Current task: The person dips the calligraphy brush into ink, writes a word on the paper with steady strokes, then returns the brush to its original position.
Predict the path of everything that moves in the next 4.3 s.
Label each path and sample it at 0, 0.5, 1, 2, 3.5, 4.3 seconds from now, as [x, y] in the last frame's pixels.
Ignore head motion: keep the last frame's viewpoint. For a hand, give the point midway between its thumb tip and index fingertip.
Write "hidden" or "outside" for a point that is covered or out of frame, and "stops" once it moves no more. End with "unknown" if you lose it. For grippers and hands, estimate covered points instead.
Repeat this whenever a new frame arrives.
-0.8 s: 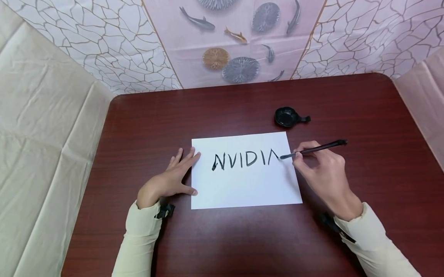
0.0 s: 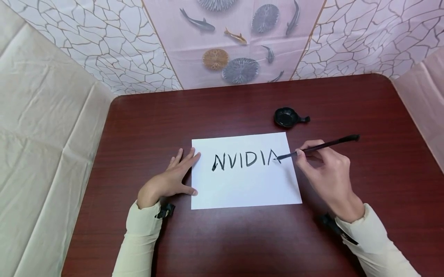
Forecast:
black calligraphy brush: [316, 148] [313, 144] [320, 143] [355, 116] [300, 112] [302, 112]
right hand: [303, 149] [301, 147] [307, 146] [333, 117] [303, 112] [306, 105]

